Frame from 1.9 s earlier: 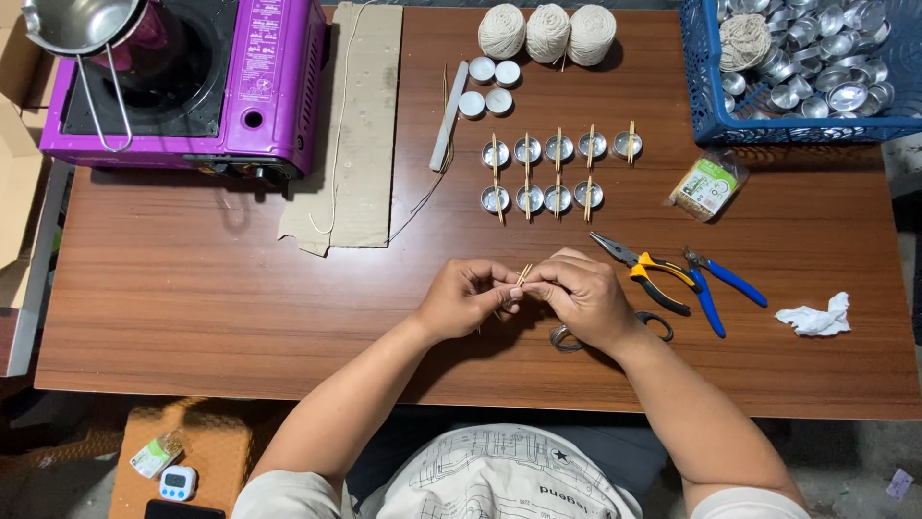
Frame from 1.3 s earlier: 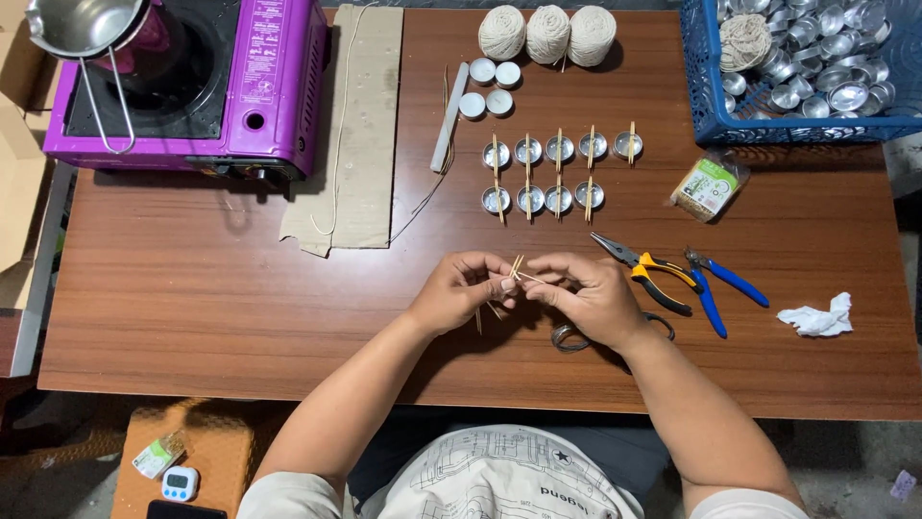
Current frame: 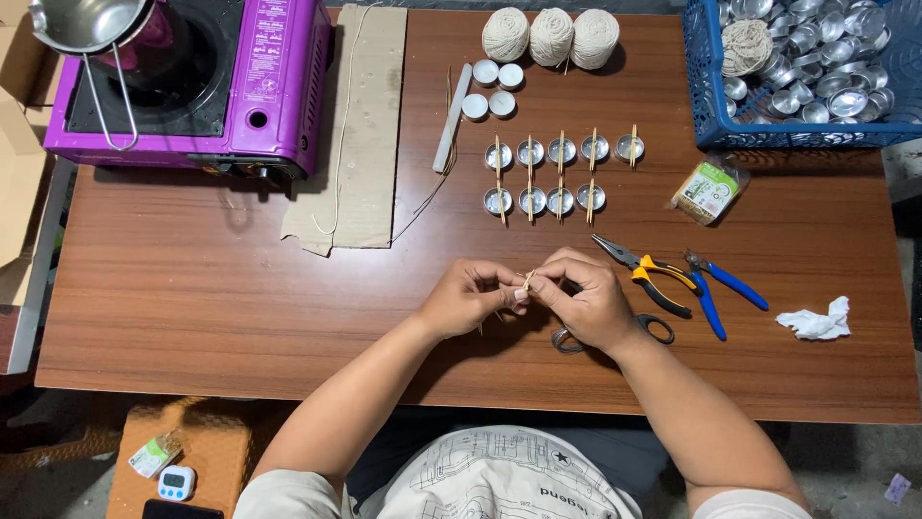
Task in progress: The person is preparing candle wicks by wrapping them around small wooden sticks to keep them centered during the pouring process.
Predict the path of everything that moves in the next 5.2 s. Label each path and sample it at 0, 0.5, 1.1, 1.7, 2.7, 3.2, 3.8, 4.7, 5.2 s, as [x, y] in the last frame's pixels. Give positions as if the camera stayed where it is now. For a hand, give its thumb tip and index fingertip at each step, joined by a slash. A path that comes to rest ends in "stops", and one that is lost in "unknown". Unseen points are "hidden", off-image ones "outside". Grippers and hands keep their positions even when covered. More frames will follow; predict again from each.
thin wooden sticks with wick string: [524, 285] [525, 284] [524, 283] [525, 280] [529, 289] [526, 293] [511, 278] [475, 259] [489, 267]
thin roll of clear tape: [572, 337] [572, 337] [572, 337] [572, 337] [572, 337] [572, 337] [574, 338] [533, 263] [519, 278]
left hand: [526, 296]/[530, 285] [525, 293]/[529, 285] [523, 291]/[519, 285] [521, 291]/[519, 286] [530, 305]/[531, 303] [530, 308]/[532, 304] [516, 292]/[518, 291] [476, 258]/[480, 264] [492, 276]/[494, 282]
right hand: [528, 276]/[528, 282] [530, 279]/[517, 272] [529, 284]/[529, 286] [530, 282]/[531, 289] [529, 292]/[527, 294] [538, 290]/[531, 285] [595, 338]/[595, 314] [550, 257]/[542, 249] [531, 276]/[534, 265]

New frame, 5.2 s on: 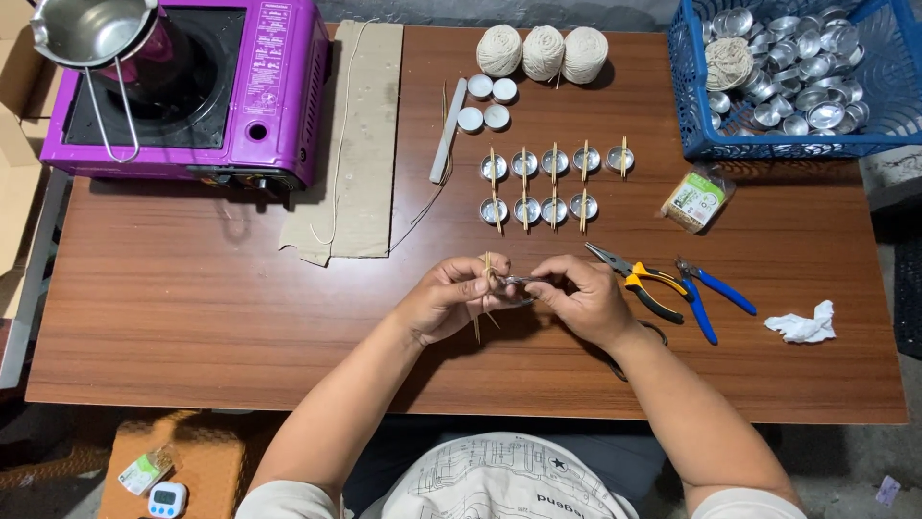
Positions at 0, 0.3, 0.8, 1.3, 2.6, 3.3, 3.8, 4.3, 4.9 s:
thin wooden sticks with wick string: [488, 274] [496, 278] [497, 279] [499, 277] [515, 279] [518, 285] stops
thin roll of clear tape: [519, 284] [514, 290] [513, 290] [514, 288] [561, 308] [552, 320] [551, 313] [550, 319] [552, 321]
left hand: [491, 283]/[494, 288] [494, 290]/[496, 296] [499, 290]/[497, 295] [500, 290]/[498, 292] [519, 290]/[518, 285] [518, 291]/[513, 294] stops
right hand: [529, 283]/[533, 272] [520, 298]/[518, 287] [532, 278]/[526, 281] [540, 274]/[538, 279] [561, 259]/[543, 248] [521, 288]/[522, 290] [520, 284]/[525, 287] [523, 291]/[529, 297] [525, 295]/[529, 299]

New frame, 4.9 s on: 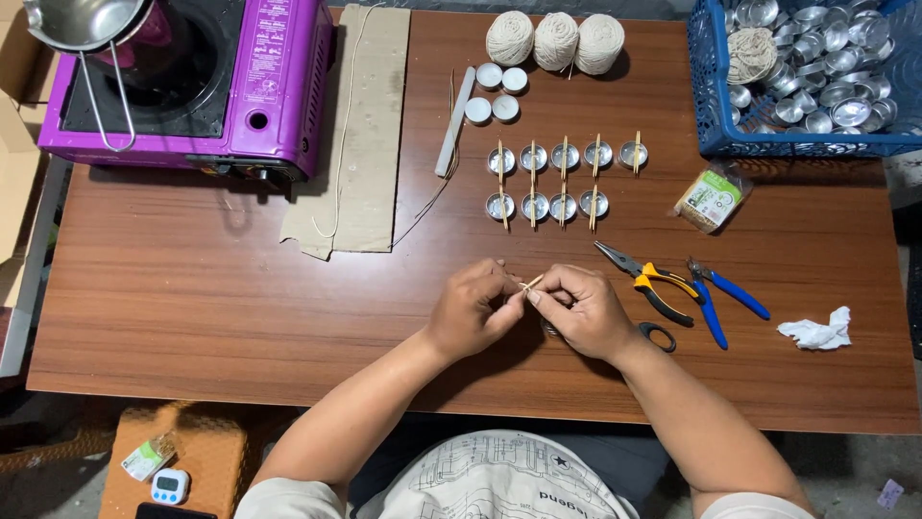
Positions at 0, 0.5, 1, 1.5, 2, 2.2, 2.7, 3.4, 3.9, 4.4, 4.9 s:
thin wooden sticks with wick string: [529, 285] [507, 272] [512, 280] [529, 302] stops
thin roll of clear tape: [558, 323] [556, 313] [550, 297] [550, 313] [546, 333] [542, 334] [541, 325] [543, 326] stops
left hand: [523, 295]/[517, 298] [506, 279]/[505, 278] [514, 291]/[515, 290] [521, 316]/[523, 314] [522, 318]/[524, 317] [522, 315]/[524, 313] [523, 315]/[525, 312] [520, 312]/[522, 310] [517, 316]/[518, 314] stops
right hand: [531, 296]/[535, 301] [575, 279]/[562, 242] [556, 277]/[543, 268] [541, 289]/[533, 289] [535, 308]/[523, 300] [537, 313]/[523, 302] [535, 312]/[527, 287] [528, 307]/[521, 299] [527, 313]/[525, 307] [526, 308]/[524, 307] [542, 314]/[529, 308]

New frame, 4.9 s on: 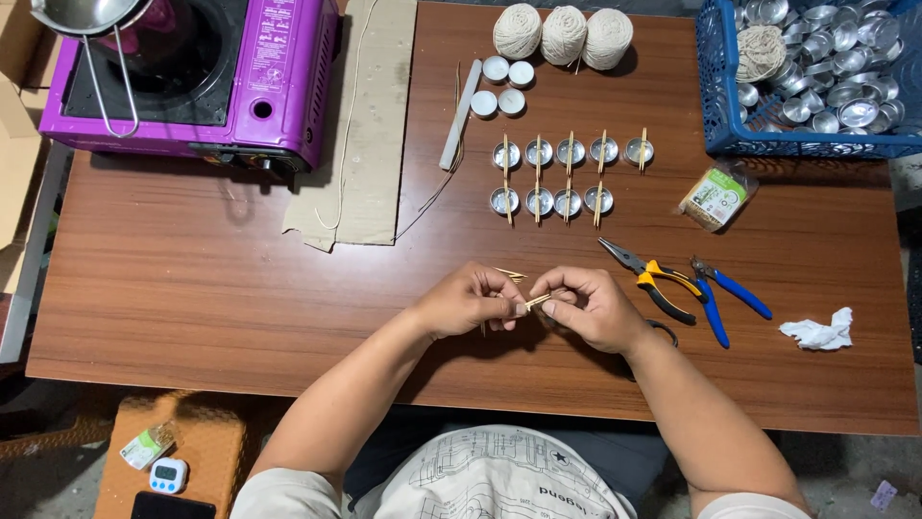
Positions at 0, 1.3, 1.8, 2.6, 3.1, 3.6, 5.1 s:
thin wooden sticks with wick string: [534, 301] [530, 286] [527, 281] [531, 290] stops
thin roll of clear tape: [553, 320] [563, 315] [564, 301] [567, 310] [565, 311] [560, 312] [552, 315]
left hand: [523, 313]/[523, 313] [522, 298]/[522, 298] [524, 291]/[525, 291] [523, 300]/[525, 301] stops
right hand: [546, 308]/[533, 301] [540, 294]/[535, 292] [560, 266]/[549, 270] [553, 279]/[545, 286] [553, 279]/[541, 284] [554, 283]/[538, 280] [540, 299]/[534, 292]

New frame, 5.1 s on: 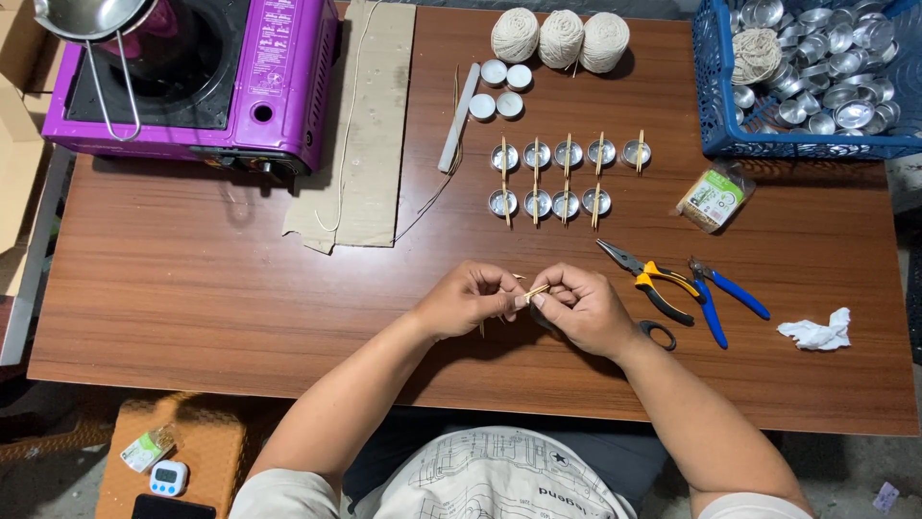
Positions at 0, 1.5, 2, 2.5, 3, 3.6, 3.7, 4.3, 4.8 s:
thin wooden sticks with wick string: [533, 293] [524, 305] [517, 300] [529, 288] [545, 288] [541, 291] [542, 288] [542, 311] [534, 278]
thin roll of clear tape: [550, 316] hidden hidden hidden hidden hidden hidden [570, 340] [556, 318]
left hand: [525, 304]/[527, 304] [518, 282]/[517, 279] [512, 280]/[515, 265] [524, 307]/[533, 301] [539, 322]/[543, 303] [541, 309]/[538, 296] [539, 308]/[540, 296] [525, 301]/[527, 304] [527, 294]/[528, 287]
right hand: [539, 300]/[533, 293] [529, 311]/[534, 311] [519, 305]/[524, 301] [524, 293]/[533, 298] [550, 276]/[551, 281] [545, 285]/[552, 294] [543, 290]/[549, 296] [538, 309]/[536, 313] [550, 295]/[539, 262]

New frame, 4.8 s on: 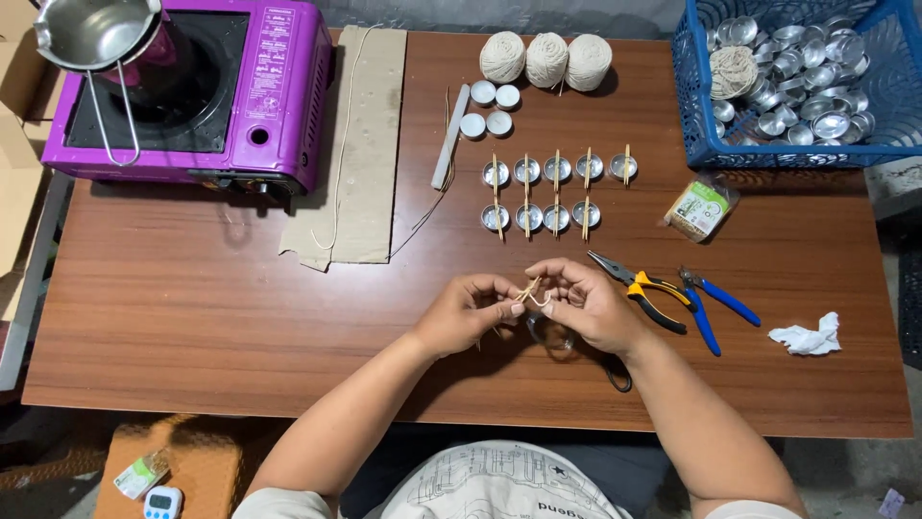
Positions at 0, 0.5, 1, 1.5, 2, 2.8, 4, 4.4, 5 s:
thin wooden sticks with wick string: [529, 291] [532, 302] [529, 301] [529, 290] [534, 299] [520, 323] [530, 306] [526, 311] [533, 301]
thin roll of clear tape: [552, 330] [544, 324] [542, 328] [555, 325] [555, 329] hidden hidden hidden [521, 331]
left hand: [522, 308]/[523, 300] [525, 318]/[526, 305] [524, 323]/[525, 315] [525, 301]/[522, 300] [529, 310]/[525, 307] [511, 293]/[513, 288] [531, 324]/[526, 332] [526, 329]/[524, 331] [514, 306]/[518, 302]
right hand: [545, 308]/[534, 276] [532, 308]/[526, 302] [531, 315]/[525, 273] [538, 288]/[533, 284] [541, 293]/[542, 299] [525, 329]/[527, 332] [536, 302]/[541, 304] [535, 308]/[541, 311] [538, 300]/[538, 307]

